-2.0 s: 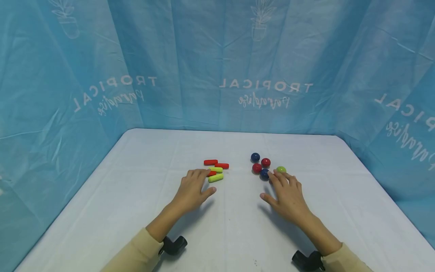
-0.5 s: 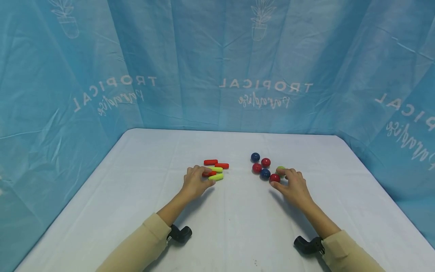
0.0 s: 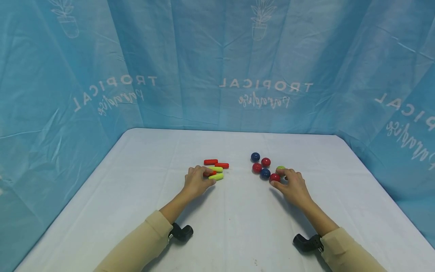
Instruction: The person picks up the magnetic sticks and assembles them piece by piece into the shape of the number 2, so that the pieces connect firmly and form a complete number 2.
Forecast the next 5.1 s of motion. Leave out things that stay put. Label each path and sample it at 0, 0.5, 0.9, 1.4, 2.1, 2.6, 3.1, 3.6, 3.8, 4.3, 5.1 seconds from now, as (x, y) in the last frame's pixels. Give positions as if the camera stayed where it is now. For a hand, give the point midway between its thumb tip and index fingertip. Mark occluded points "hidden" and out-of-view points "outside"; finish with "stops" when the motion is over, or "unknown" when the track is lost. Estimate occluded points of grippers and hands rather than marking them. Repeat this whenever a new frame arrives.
yellow magnetic stick: (216, 177) (216, 177) (216, 177) (217, 177) (217, 181) (223, 189) (230, 193) (234, 196) (234, 196) stops
red magnetic ball: (275, 179) (275, 179) (275, 179) (275, 179) (273, 183) (266, 190) (257, 196) (253, 199) stops
left hand: (210, 176) (210, 176) (209, 177) (210, 178) (211, 181) (217, 189) (224, 193) (227, 195) stops
right hand: (269, 177) (269, 177) (269, 178) (270, 178) (268, 182) (261, 189) (253, 195) (247, 198) stops

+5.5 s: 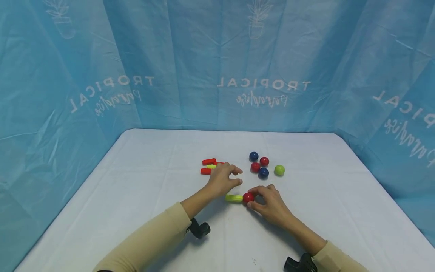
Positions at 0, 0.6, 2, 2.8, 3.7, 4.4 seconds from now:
red magnetic ball: (255, 167) (255, 167) (255, 167) (249, 164) (217, 180) (216, 199)
left hand: (237, 176) (248, 163) (251, 166) (246, 164) (215, 180) (214, 199)

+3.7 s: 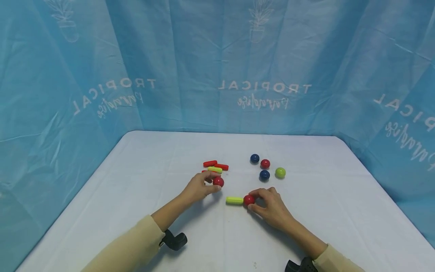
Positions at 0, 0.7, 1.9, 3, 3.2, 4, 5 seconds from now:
red magnetic ball: (218, 182) (217, 201) (219, 199) (219, 193) stops
left hand: (216, 182) (215, 201) (218, 198) (217, 193) stops
right hand: (244, 201) (244, 201) (243, 198) (242, 193) (242, 189) (224, 166) (218, 167)

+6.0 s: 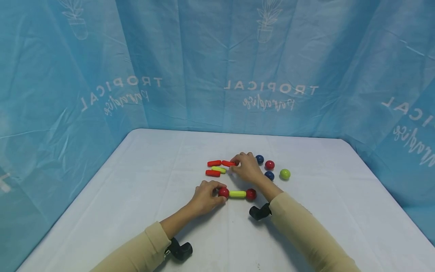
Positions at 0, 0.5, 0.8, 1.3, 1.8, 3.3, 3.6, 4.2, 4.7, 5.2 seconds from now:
red magnetic stick: (229, 163) (244, 168) (255, 177) (266, 196) (264, 203) (253, 207) stops
right hand: (226, 166) (240, 170) (251, 180) (261, 199) (261, 204) (250, 210) (249, 210) (252, 205) (270, 181) (281, 171)

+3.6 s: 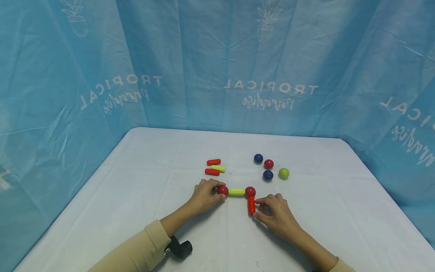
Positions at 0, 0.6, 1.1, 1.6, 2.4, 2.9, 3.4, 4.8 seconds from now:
green magnetic ball: (284, 173) (284, 173) (284, 173) (284, 173) (285, 175) (280, 194) (267, 215) (254, 222)
right hand: (249, 209) (251, 204) (270, 180) (280, 170) (280, 173) (276, 193) (262, 215) (247, 221)

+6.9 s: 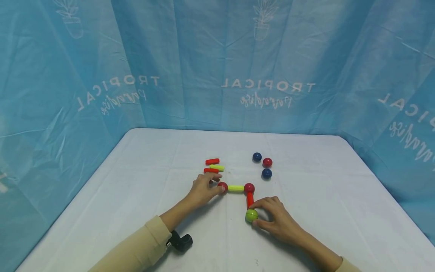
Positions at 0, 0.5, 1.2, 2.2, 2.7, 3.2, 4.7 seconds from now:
red magnetic stick: (211, 171) (211, 171) (212, 171) (211, 172) (206, 174) (216, 201) (237, 214)
left hand: (218, 182) (206, 169) (203, 170) (205, 171) (201, 175) (210, 201) (229, 214)

